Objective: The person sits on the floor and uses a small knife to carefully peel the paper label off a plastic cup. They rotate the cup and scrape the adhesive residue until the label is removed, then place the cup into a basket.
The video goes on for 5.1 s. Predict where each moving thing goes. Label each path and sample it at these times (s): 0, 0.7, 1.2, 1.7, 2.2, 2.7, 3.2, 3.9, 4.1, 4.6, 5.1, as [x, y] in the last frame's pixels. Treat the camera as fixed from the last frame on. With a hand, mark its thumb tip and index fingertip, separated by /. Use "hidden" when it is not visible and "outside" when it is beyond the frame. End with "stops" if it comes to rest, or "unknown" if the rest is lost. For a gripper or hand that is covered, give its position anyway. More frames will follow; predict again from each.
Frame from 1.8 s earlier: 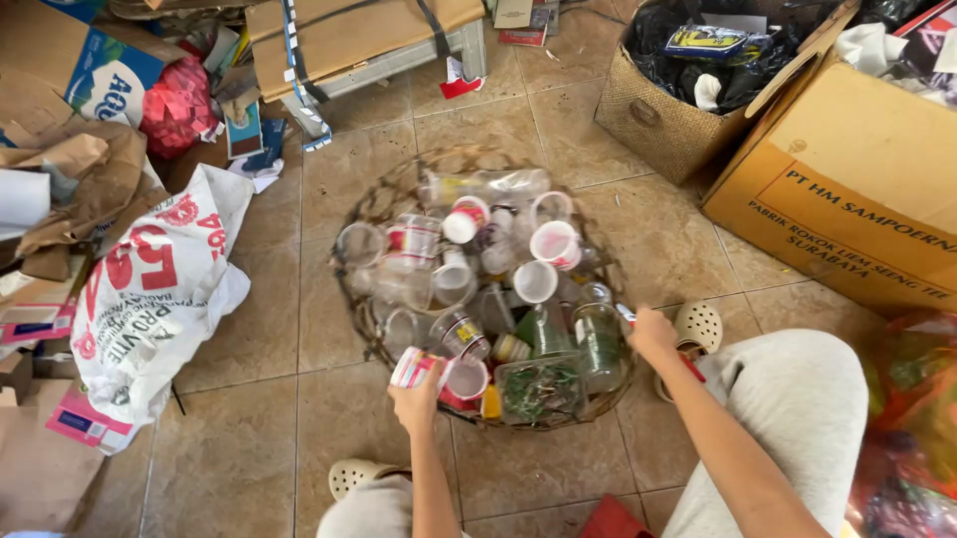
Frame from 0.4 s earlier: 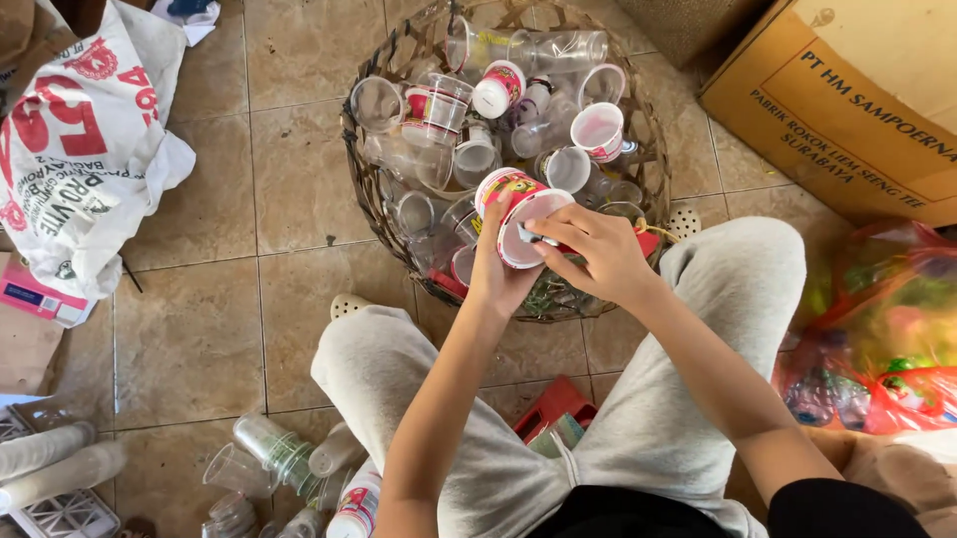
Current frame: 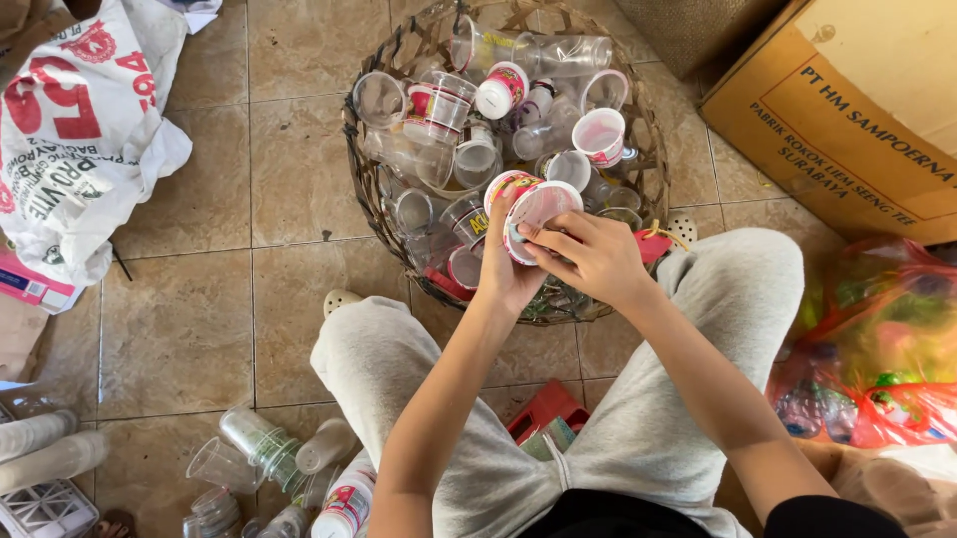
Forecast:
left hand: [503, 185]/[541, 187] [519, 185]/[548, 191] [520, 189]/[551, 195] [522, 193]/[550, 198] [525, 194]/[549, 200] [530, 198]/[550, 201] [529, 201]/[542, 201] [525, 196]/[544, 197] [528, 196]/[543, 199] [531, 193]/[538, 196] [532, 195]/[515, 195]
right hand: [532, 243]/[532, 236] [545, 234]/[540, 228] [548, 228]/[548, 219] [550, 227]/[549, 216] [550, 241]/[551, 237] [550, 245]/[546, 240] [551, 232]/[543, 224] [553, 219]/[554, 222] [554, 216]/[556, 221] [563, 214]/[563, 223] [547, 228]/[554, 231]

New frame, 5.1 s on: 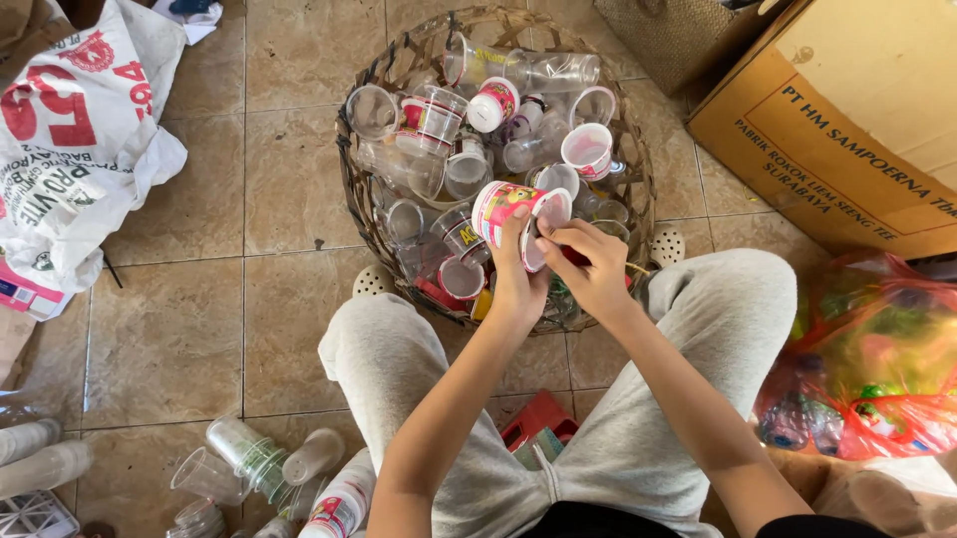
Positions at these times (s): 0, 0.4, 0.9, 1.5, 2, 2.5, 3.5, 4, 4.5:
white plastic cup with pink label: [520, 218] [526, 223] [522, 235] [525, 229] [520, 215] [524, 235] [526, 237] [522, 234] [519, 240]
red-handled utility knife: [579, 256] [586, 260] [590, 247] [599, 260] [587, 265] [592, 262] [598, 263] [588, 261] [600, 263]
left hand: [520, 206]/[503, 205] [519, 205]/[518, 206] [526, 203]/[522, 217] [509, 208]/[537, 215] [491, 198]/[521, 199] [506, 219]/[529, 218] [514, 215]/[529, 217] [508, 212]/[524, 212] [495, 213]/[523, 213]
right hand: [534, 239]/[540, 241] [536, 247]/[539, 245] [551, 232]/[551, 233] [533, 268]/[536, 274] [539, 264]/[532, 259] [535, 262]/[534, 254] [534, 270]/[534, 268] [529, 264]/[531, 264] [531, 261]/[532, 262]

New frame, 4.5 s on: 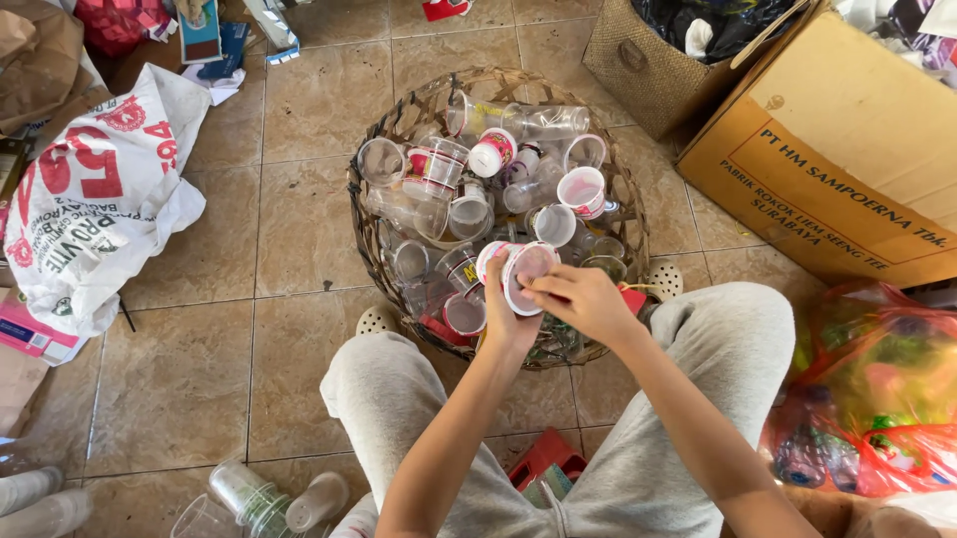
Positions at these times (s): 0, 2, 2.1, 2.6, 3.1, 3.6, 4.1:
white plastic cup with pink label: [519, 273] [491, 256] [502, 256] [531, 259] [530, 259] [527, 266] [525, 268]
red-handled utility knife: [595, 294] [536, 453] [620, 371] [604, 290] [602, 289] [595, 294] [588, 288]
left hand: [495, 249]/[522, 248] [460, 236]/[468, 229] [472, 235]/[482, 229] [506, 234]/[540, 240] [518, 241]/[537, 250] [527, 244]/[536, 253] [525, 250]/[526, 257]
right hand: [530, 294]/[531, 295] [455, 400]/[477, 390] [495, 380]/[484, 363] [535, 297]/[537, 291] [532, 293]/[534, 292] [540, 275]/[540, 278] [536, 278]/[544, 285]

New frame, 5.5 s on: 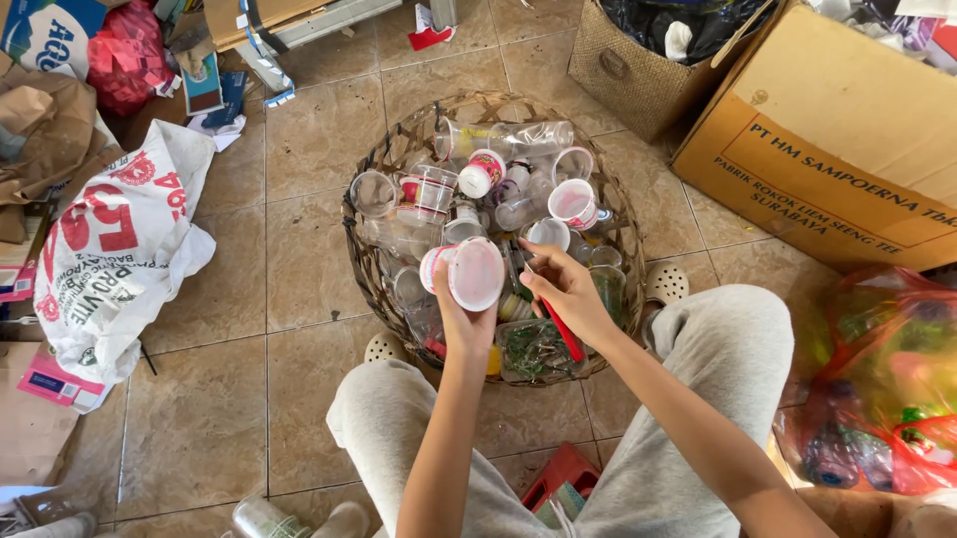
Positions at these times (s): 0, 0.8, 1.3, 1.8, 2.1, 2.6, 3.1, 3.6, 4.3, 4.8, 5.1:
white plastic cup with pink label: [465, 273] [451, 277] [460, 277] [461, 281] [463, 280] [464, 281] [461, 282] [454, 279] [470, 277] [482, 281] [484, 282]
red-handled utility knife: [555, 315] [549, 302] [556, 304] [555, 306] [560, 306] [557, 309] [560, 307] [553, 319] [549, 284] stops
left hand: [437, 255]/[448, 257] [400, 256]/[447, 239] [409, 258]/[453, 244] [410, 254]/[459, 241] [412, 253]/[462, 238] [413, 254]/[462, 241] [412, 254]/[462, 240] [401, 258]/[452, 240] [420, 258]/[458, 240] [434, 261]/[475, 252] [434, 261]/[474, 254]
right hand: [525, 277]/[521, 245] [527, 305]/[502, 286] [531, 301]/[506, 285] [532, 305]/[506, 278] [537, 301]/[512, 279] [533, 301]/[504, 280] [538, 299]/[509, 282] [529, 317]/[501, 301] [550, 277]/[528, 281] [550, 277]/[540, 282] [552, 278]/[535, 269]

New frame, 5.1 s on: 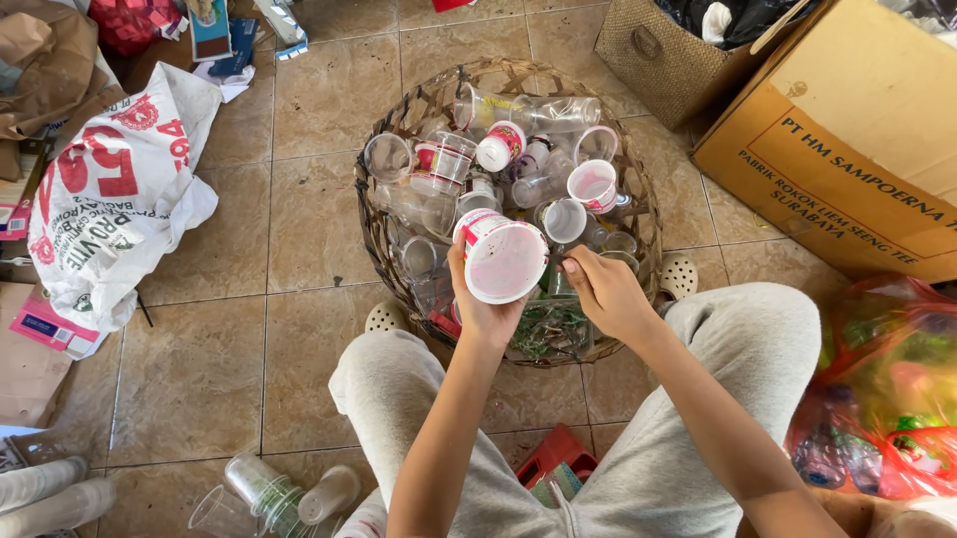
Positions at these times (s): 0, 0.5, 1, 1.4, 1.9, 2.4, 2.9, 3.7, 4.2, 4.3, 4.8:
white plastic cup with pink label: [502, 257] [505, 257] [506, 258] [505, 258] [508, 261] [507, 262] [501, 262] [456, 255] [463, 254] stops
red-handled utility knife: [576, 267] [578, 271] [581, 273] [581, 273] [581, 279] [579, 284] [575, 287] [570, 291] [571, 299] [571, 299] [574, 290]
left hand: [453, 231]/[494, 228] [460, 232]/[498, 232] [462, 233]/[500, 232] [463, 235]/[500, 233] [463, 233]/[501, 228] [463, 234]/[500, 226] [457, 236]/[494, 227] [404, 242]/[439, 230] [411, 235]/[448, 225] [412, 235]/[449, 225] [418, 230]/[456, 221]
right hand: [574, 259]/[555, 249] [555, 269]/[562, 263] [557, 263]/[570, 269] [555, 264]/[570, 273] [555, 268]/[574, 290] [553, 269]/[579, 301] [549, 274]/[563, 302] [548, 285]/[557, 287] [557, 309]/[564, 293] [560, 307]/[566, 302] [558, 301]/[561, 295]

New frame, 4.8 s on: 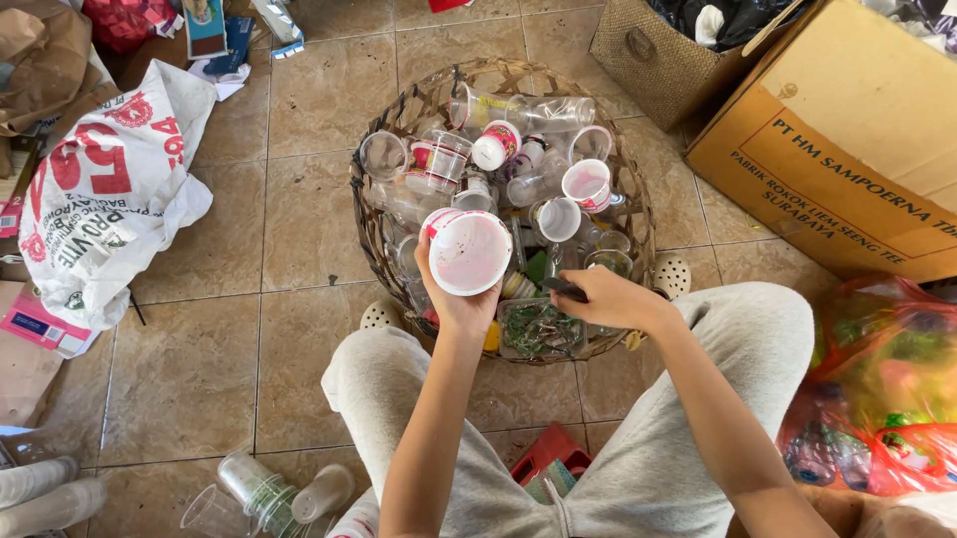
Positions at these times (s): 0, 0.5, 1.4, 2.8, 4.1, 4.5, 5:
white plastic cup with pink label: [467, 251] [498, 256] [505, 261] [505, 261] [511, 267] [510, 268] [481, 253]
red-handled utility knife: [571, 290] [578, 269] [572, 277] [580, 279] [587, 288] [585, 288] [572, 301]
left hand: [416, 229]/[454, 220] [452, 231]/[489, 227] [460, 234]/[497, 232] [465, 241]/[493, 233] [477, 239]/[501, 231] [471, 245]/[500, 237] [432, 236]/[469, 227]
right hand: [556, 301]/[558, 295] [561, 270]/[559, 265] [553, 273]/[557, 278] [557, 276]/[571, 283] [563, 283]/[603, 311] [561, 286]/[604, 313] [552, 301]/[564, 324]

